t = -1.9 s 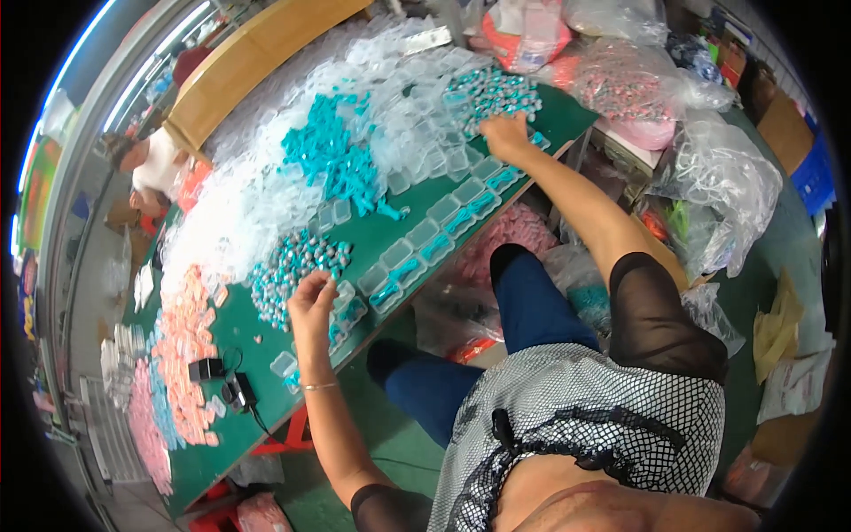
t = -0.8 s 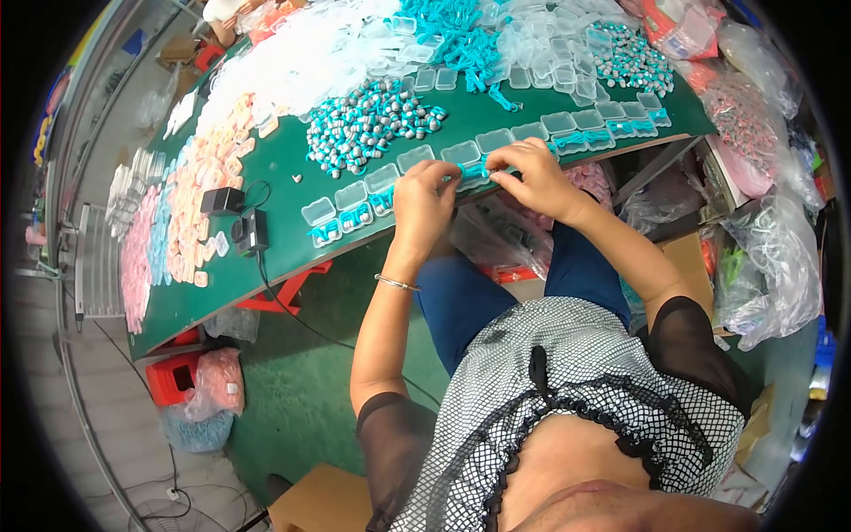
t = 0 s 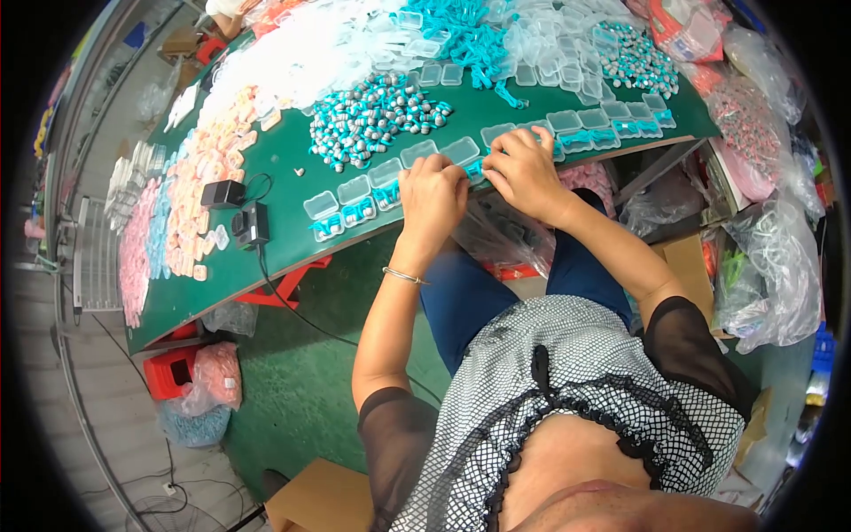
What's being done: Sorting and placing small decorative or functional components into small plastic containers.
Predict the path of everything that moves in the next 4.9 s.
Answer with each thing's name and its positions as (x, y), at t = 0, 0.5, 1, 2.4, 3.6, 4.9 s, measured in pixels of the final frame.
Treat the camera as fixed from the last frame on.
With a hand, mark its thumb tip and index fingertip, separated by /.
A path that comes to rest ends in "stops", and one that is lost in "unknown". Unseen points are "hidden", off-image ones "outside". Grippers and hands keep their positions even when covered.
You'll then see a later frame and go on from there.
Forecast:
small teal and silver component: hidden hidden (428, 118) (487, 157) hidden hidden
small teal and silver component: hidden hidden (622, 84) (520, 153) (516, 154) hidden
left hand: (462, 182)/(461, 178) (439, 118)/(441, 112) (442, 118)/(440, 114) (491, 158)/(492, 151) (496, 163)/(496, 160) (452, 106)/(453, 101)
right hand: (490, 172)/(492, 169) (522, 164)/(521, 160) (625, 88)/(623, 86) (530, 158)/(529, 153) (526, 157)/(526, 156) (607, 139)/(608, 136)

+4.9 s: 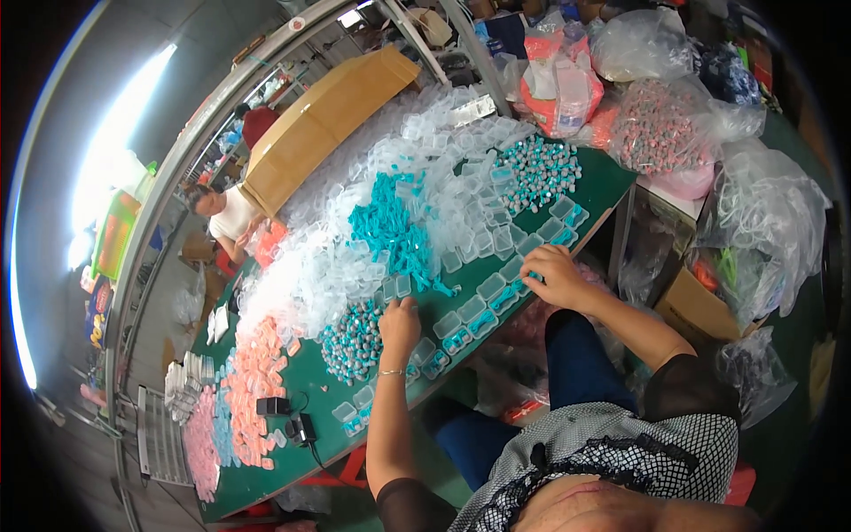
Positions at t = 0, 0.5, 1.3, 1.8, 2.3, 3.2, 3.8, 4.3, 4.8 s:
small teal and silver component: hidden hidden hidden hidden hidden (437, 328) (480, 327) (483, 324) (478, 329)
small teal and silver component: hidden hidden hidden hidden hidden (491, 301) (486, 317) stops
left hand: (414, 310)/(413, 304) (408, 305)/(410, 304) (415, 318)/(412, 312) (415, 315)/(410, 310) (415, 314)/(411, 309) (438, 335)/(432, 331) (481, 331)/(480, 327) (481, 330)/(479, 327) (459, 324)/(455, 320)
right hand: (528, 280)/(527, 278) (550, 246)/(551, 243) (569, 232)/(570, 229) (556, 194)/(556, 192) (535, 205)/(533, 205) (502, 298)/(498, 290) (497, 319)/(496, 316) stops

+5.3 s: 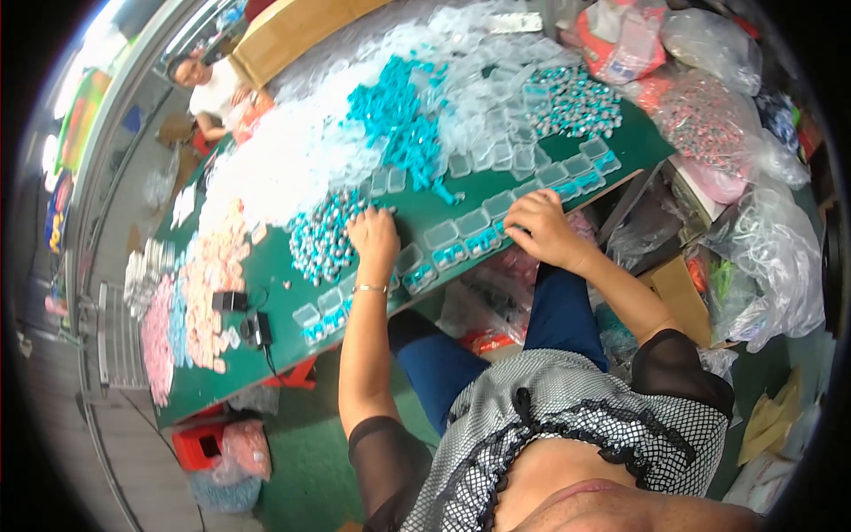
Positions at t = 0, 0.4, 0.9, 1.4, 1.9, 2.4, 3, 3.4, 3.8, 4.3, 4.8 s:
small teal and silver component: hidden hidden hidden hidden (403, 227) (408, 220) (508, 222) hidden hidden hidden hidden
small teal and silver component: hidden hidden hidden hidden hidden (546, 158) (517, 215) (518, 214) hidden hidden hidden
left hand: (383, 223)/(383, 222) (404, 222)/(400, 218) (399, 226)/(400, 220) (403, 225)/(396, 218) (402, 230)/(398, 224) (406, 227)/(399, 220) (504, 233)/(506, 225) (508, 235)/(508, 231) (502, 234)/(497, 228) (410, 228)/(406, 225) (387, 215)/(384, 211)
right hand: (513, 231)/(514, 227) (557, 183)/(556, 180) (584, 134)/(582, 134) (581, 133)/(579, 134) (584, 132)/(582, 130) (555, 161)/(554, 154) (528, 226)/(527, 222) (529, 224)/(527, 221) (545, 164)/(543, 159) (562, 122)/(563, 123) (557, 134)/(555, 131)

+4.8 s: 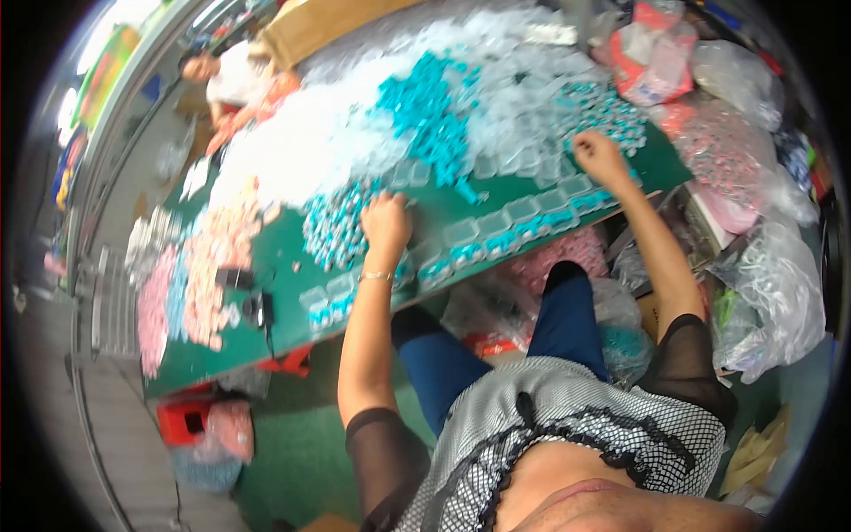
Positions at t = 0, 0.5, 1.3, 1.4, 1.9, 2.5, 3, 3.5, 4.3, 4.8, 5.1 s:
small teal and silver component: hidden hidden (487, 195) (538, 203) (575, 201) (568, 205) hidden hidden hidden hidden hidden
small teal and silver component: (580, 145) (567, 171) (590, 195) (586, 201) (583, 197) (584, 200) (584, 198) (584, 197) hidden hidden hidden
left hand: (404, 209)/(401, 205) (418, 202)/(419, 201) (495, 200)/(492, 189) (546, 209)/(545, 196) (575, 210)/(574, 201) (571, 209)/(571, 201) (577, 210)/(576, 204) (576, 207)/(573, 198) (571, 206)/(569, 196) (473, 202)/(469, 192) (395, 200)/(394, 195)
right hand: (579, 148)/(577, 144) (573, 175)/(573, 170) (596, 196)/(595, 191) (593, 205)/(592, 201) (592, 208)/(590, 204) (593, 207)/(592, 203) (591, 207)/(591, 202) (591, 208)/(591, 202) (603, 174)/(602, 168) (607, 146)/(603, 146) (599, 145)/(601, 140)

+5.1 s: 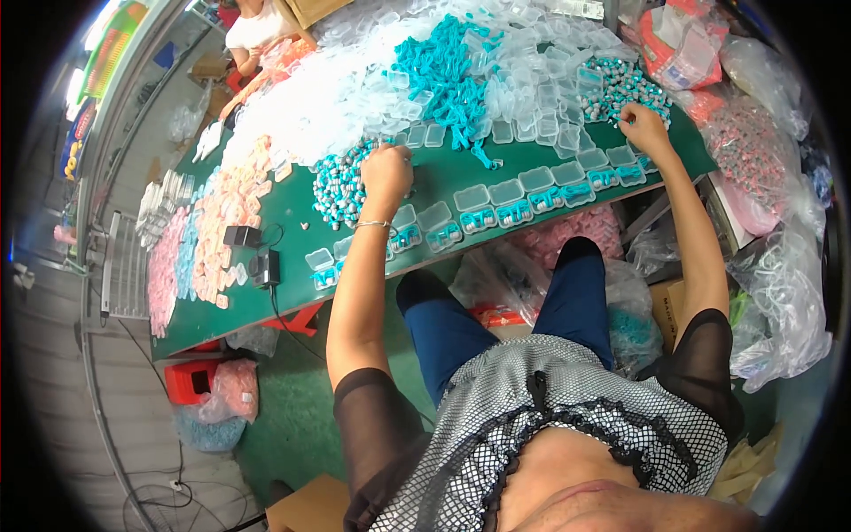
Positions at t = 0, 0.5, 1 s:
small teal and silver component: (622, 122) (629, 136) (637, 162)
left hand: (408, 162)/(408, 157) (419, 146)/(416, 149) (490, 138)/(485, 135)
right hand: (623, 124)/(625, 119) (627, 141)/(632, 135) (634, 164)/(640, 163)

